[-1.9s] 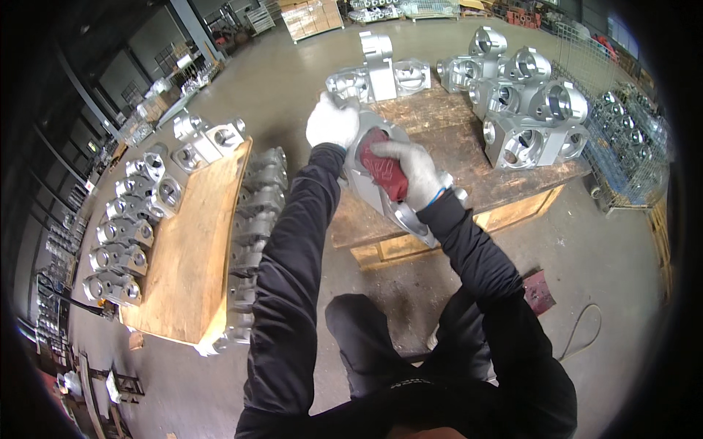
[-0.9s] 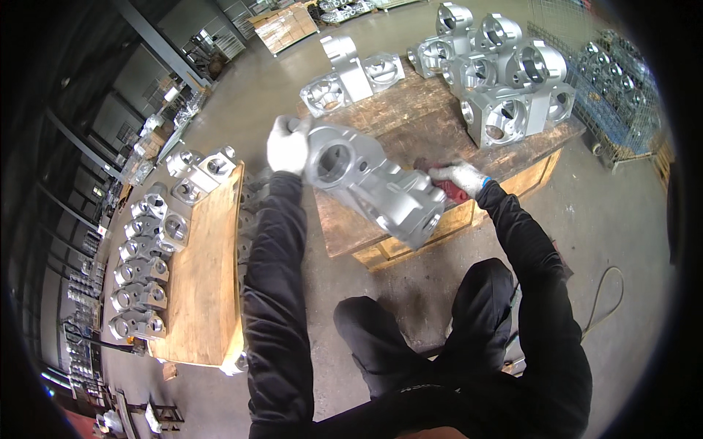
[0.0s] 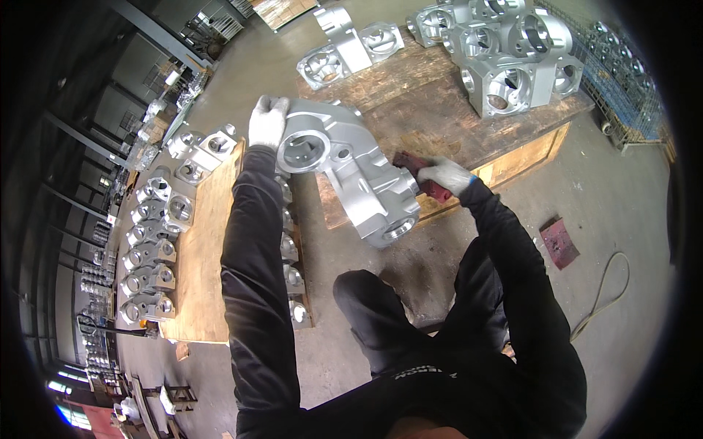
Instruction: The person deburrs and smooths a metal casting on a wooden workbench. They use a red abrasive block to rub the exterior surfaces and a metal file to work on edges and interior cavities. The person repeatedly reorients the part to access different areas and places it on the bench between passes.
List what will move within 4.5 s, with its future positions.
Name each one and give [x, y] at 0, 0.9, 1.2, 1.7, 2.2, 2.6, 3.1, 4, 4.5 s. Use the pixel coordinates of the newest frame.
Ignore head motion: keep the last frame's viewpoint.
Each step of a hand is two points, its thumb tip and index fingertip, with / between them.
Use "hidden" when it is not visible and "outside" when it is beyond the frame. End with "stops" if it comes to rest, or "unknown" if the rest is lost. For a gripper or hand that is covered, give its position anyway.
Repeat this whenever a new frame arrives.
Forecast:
silver metal casting: [351, 170] [346, 169] [344, 165] [344, 163] [344, 170] [351, 168] [319, 169] [309, 211] [167, 273]
red abrasive pad: [423, 176] [424, 135] [362, 114] [368, 119] [393, 158] [518, 211] [508, 292] stops
left hand: [281, 96]/[269, 95] [276, 112]/[279, 110] [272, 109]/[275, 108] [271, 113]/[275, 109] [275, 118]/[277, 113] [294, 91]/[286, 92] [306, 95]/[299, 109] [250, 167]/[270, 194] [173, 268]/[182, 272]
right hand: [421, 176]/[419, 178] [422, 131]/[415, 121] [360, 111]/[355, 109] [357, 117]/[353, 119] [391, 152]/[389, 153] [519, 200]/[524, 191] [492, 215]/[495, 210] [437, 173]/[424, 191] [182, 224]/[201, 226]

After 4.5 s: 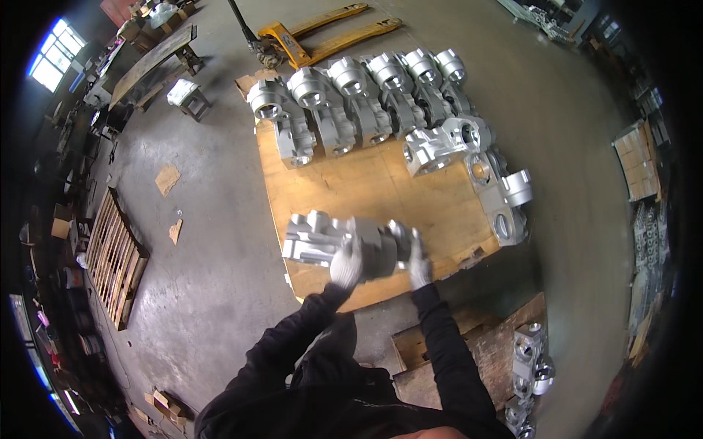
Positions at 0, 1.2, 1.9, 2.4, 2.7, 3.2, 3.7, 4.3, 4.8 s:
silver metal casting: [349, 246] [337, 172] stops
silver metal casting: outside outside outside outside outside [432, 417] [432, 417] [432, 417] [441, 405]
left hand: [357, 242]/[355, 243] [328, 163]/[325, 169] [383, 355]/[385, 345] [405, 360]/[409, 353] [372, 363]/[378, 356] [409, 368]/[412, 361] [433, 368]/[440, 358] [451, 419]/[468, 412] [478, 410]/[495, 403]
right hand: [414, 235]/[413, 238] [366, 183]/[376, 181] [409, 391]/[405, 391] outside [438, 437]/[435, 434] [408, 393]/[413, 384] [390, 432]/[390, 432] [334, 408]/[337, 412] [340, 407]/[340, 405]

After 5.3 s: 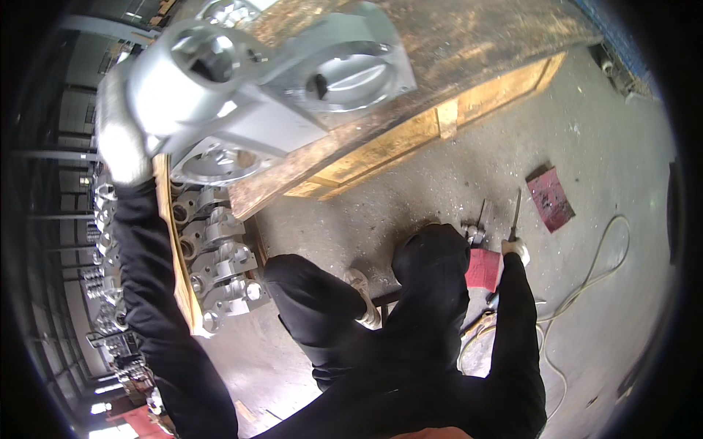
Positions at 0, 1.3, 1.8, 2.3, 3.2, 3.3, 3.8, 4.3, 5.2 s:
metal hand file: [515, 219] [286, 92] [274, 75] [303, 101] [336, 76] [330, 56] [360, 67] [352, 34] [378, 24]
left hand: [133, 89]/[130, 64] [166, 45]/[168, 41] [198, 22]/[187, 7] [247, 46]/[234, 50] [232, 64]/[224, 52] [175, 28]/[170, 15] [163, 33]/[174, 34] [163, 34]/[177, 33] [159, 39]/[172, 34]
right hand: [505, 243]/[513, 243] [326, 158]/[315, 99] [313, 140]/[294, 92] [337, 144]/[327, 98] [360, 142]/[360, 91] [356, 126]/[358, 68] [364, 137]/[384, 85] [373, 123]/[381, 69] [417, 112]/[411, 59]

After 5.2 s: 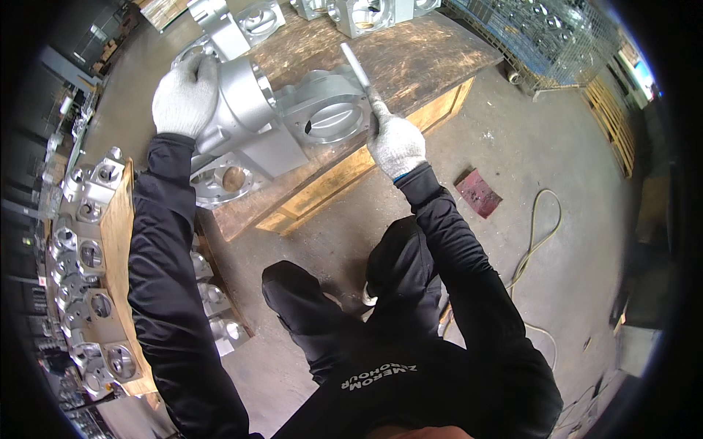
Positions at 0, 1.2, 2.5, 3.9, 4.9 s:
silver metal casting: [267, 132] [268, 124] [265, 127] [271, 164] [264, 160]
metal hand file: [361, 77] [349, 66] [349, 64] [303, 93] [296, 103]
left hand: [211, 58]/[210, 60] [210, 61]/[209, 69] [214, 77]/[217, 73] [279, 214]/[266, 176] [273, 217]/[261, 176]
right hand: [380, 131]/[378, 98] [389, 100]/[375, 81] [378, 87]/[366, 72] [339, 110]/[326, 104] [317, 121]/[317, 118]

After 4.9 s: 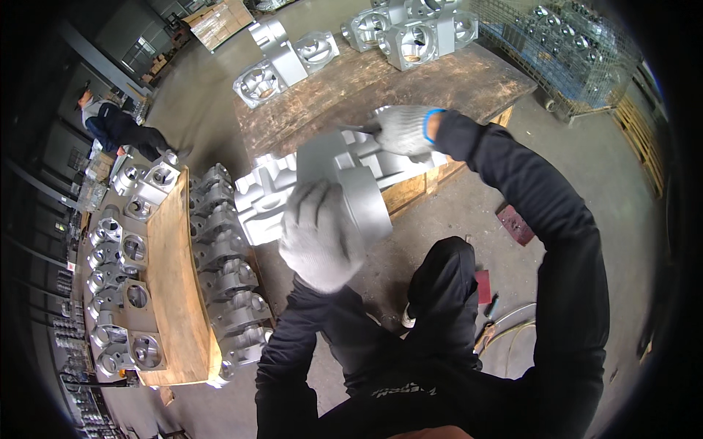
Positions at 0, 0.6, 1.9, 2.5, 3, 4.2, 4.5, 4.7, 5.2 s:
silver metal casting: [330, 176] [335, 159] [333, 147] [336, 146] [332, 147] [324, 147] [328, 145] [328, 147] [325, 150]
metal hand file: [357, 128] [369, 120] [341, 141] [341, 117] [344, 128] [356, 106] [341, 94] [321, 84] [321, 88]
left hand: [340, 221]/[334, 184] [297, 143]/[300, 128] [269, 91]/[279, 89] [270, 92]/[281, 90] [270, 95]/[282, 93] [279, 89]/[277, 75] [274, 80]/[250, 59] [272, 79]/[246, 58] [271, 76]/[241, 57]
right hand: [375, 145]/[375, 144] [385, 142]/[372, 131] [349, 169]/[334, 160] [365, 148]/[345, 146] [365, 143]/[346, 136] [364, 112]/[348, 98] [364, 110]/[345, 96] [360, 103]/[339, 87] [367, 118]/[347, 95]

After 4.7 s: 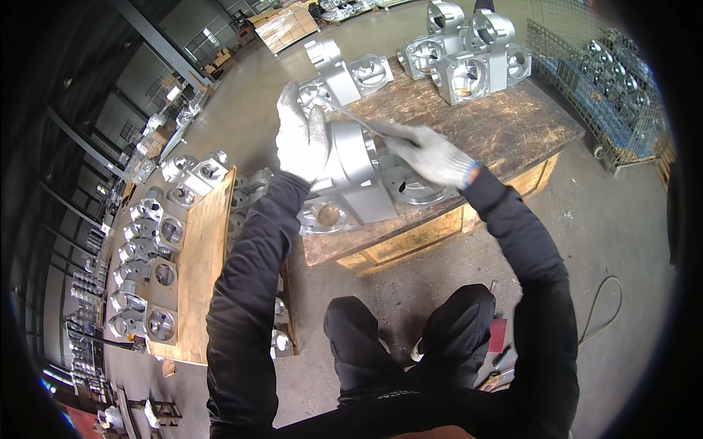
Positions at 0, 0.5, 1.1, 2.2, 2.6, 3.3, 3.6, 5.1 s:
silver metal casting: [360, 181] [357, 184] [364, 183] [375, 186] [377, 185] [375, 179] [370, 179] [357, 181]
metal hand file: [359, 121] [359, 124] [367, 142] [372, 167] [382, 161] [379, 178] [381, 170] [360, 122]
left hand: [313, 109]/[291, 85] [313, 106]/[286, 84] [323, 107]/[309, 86] [357, 119]/[347, 115] [377, 122]/[360, 119] [384, 109]/[387, 107] [322, 104]/[325, 95] [316, 103]/[298, 77]
right hand: [394, 144]/[378, 124] [400, 159]/[384, 133] [389, 188]/[382, 158] [363, 203]/[375, 174] [366, 208]/[374, 185] [376, 196]/[370, 196] [387, 186]/[378, 191] [393, 147]/[380, 128]

